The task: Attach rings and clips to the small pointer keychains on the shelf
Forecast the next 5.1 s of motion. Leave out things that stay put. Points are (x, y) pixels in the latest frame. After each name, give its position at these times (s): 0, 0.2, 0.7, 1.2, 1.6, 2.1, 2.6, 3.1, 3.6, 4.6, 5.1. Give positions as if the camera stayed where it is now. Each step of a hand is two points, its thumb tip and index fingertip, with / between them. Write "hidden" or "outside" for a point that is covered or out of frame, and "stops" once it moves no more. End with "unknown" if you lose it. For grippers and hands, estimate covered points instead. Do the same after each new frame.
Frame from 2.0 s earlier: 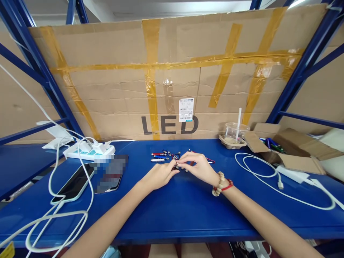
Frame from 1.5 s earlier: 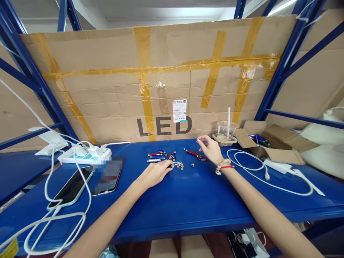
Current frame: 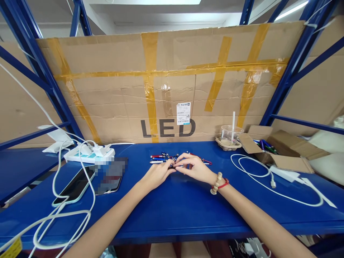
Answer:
left hand: (175, 169)/(174, 166) (172, 165)/(174, 163) (172, 167)/(175, 163) (172, 167)/(174, 163) (174, 170)/(174, 165) (176, 173)/(174, 168) (175, 172)/(174, 168) (174, 170)/(171, 168) (174, 172)/(170, 169) (168, 162)/(169, 159) (168, 162)/(170, 159)
right hand: (178, 168)/(174, 168) (182, 162)/(180, 161) (184, 171)/(182, 170) (184, 173)/(180, 170) (181, 177)/(177, 175) (176, 169)/(174, 168) (176, 171)/(174, 170) (182, 172)/(180, 169) (181, 174)/(181, 172) (174, 174)/(169, 167) (176, 171)/(171, 169)

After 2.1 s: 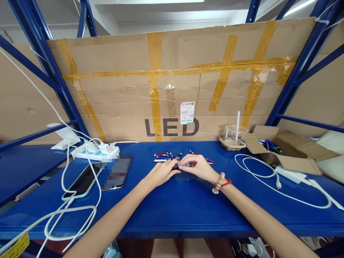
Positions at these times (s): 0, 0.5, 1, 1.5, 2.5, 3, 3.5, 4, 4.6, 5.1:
left hand: (180, 171)/(178, 167) (180, 171)/(178, 166) (178, 169)/(175, 166) (178, 170)/(174, 168) (172, 160)/(173, 158) (173, 161)/(174, 158) (175, 165)/(175, 163) (177, 168)/(177, 165) stops
right hand: (181, 167)/(178, 166) (180, 169)/(178, 168) (186, 170)/(183, 168) (184, 172)/(185, 171) (178, 172)/(173, 166) (179, 169)/(175, 168) (179, 168)/(178, 167) (182, 162)/(185, 161) (180, 165)/(178, 163) (182, 164)/(180, 164)

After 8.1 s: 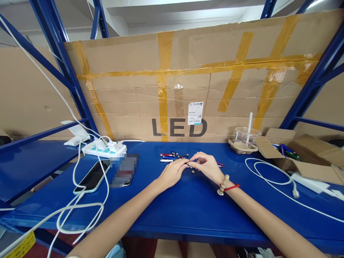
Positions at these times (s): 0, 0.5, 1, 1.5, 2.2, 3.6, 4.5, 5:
left hand: (186, 164)/(191, 162) (187, 170)/(191, 173) (188, 170)/(189, 171) (190, 167)/(194, 163) (188, 165)/(192, 167) (188, 168)/(192, 168) (188, 168)/(191, 168) (189, 171)/(194, 171)
right hand: (188, 163)/(191, 161) (191, 170)/(191, 173) (190, 170)/(194, 172) (190, 164)/(193, 168) (191, 165)/(189, 163) (188, 167)/(192, 171) (190, 166)/(191, 169) (190, 170)/(193, 172)

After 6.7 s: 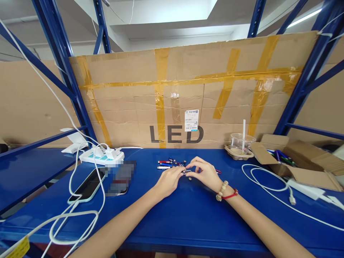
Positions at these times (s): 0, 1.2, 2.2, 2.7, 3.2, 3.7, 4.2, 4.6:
left hand: (182, 173)/(187, 171) (184, 177)/(185, 177) (181, 175)/(185, 172) (179, 174)/(182, 172) (179, 178)/(182, 175) (180, 179)/(183, 178) (182, 177)/(185, 175) (180, 172)/(183, 171)
right hand: (187, 173)/(186, 169) (185, 174)/(192, 176) (184, 175)/(185, 170) (184, 174)/(184, 173) (186, 176)/(186, 172) (185, 178)/(185, 166) (185, 179)/(185, 170) (187, 175)/(184, 170)

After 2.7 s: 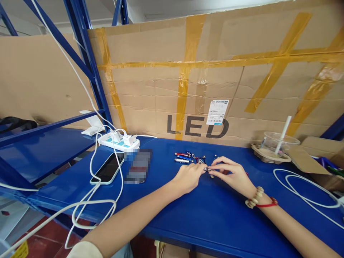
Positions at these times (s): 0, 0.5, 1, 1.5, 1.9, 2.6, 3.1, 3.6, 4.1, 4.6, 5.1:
left hand: (203, 171)/(205, 169) (202, 175)/(204, 172) (203, 176)/(205, 175) (206, 175)/(209, 172) (205, 169)/(207, 168) (206, 171)/(209, 174) (207, 178)/(208, 179) (210, 179)/(208, 179) (209, 175)/(209, 174) stops
right hand: (211, 172)/(209, 171) (210, 174)/(210, 169) (209, 176)/(208, 163) (210, 177)/(208, 167) (213, 174)/(208, 167) (215, 172)/(210, 170) (212, 177)/(213, 179) (213, 176)/(217, 180) (212, 174)/(215, 178) (213, 175)/(214, 178) (213, 174)/(215, 175)

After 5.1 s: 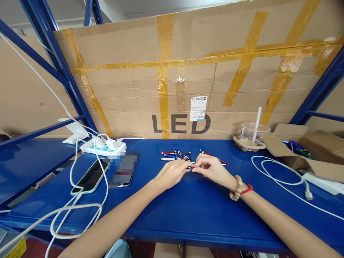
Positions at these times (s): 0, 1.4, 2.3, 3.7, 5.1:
right hand: (192, 169)/(195, 170) (192, 167)/(189, 162) (194, 165)/(191, 161) (190, 167)/(193, 171) (194, 168)/(193, 169)

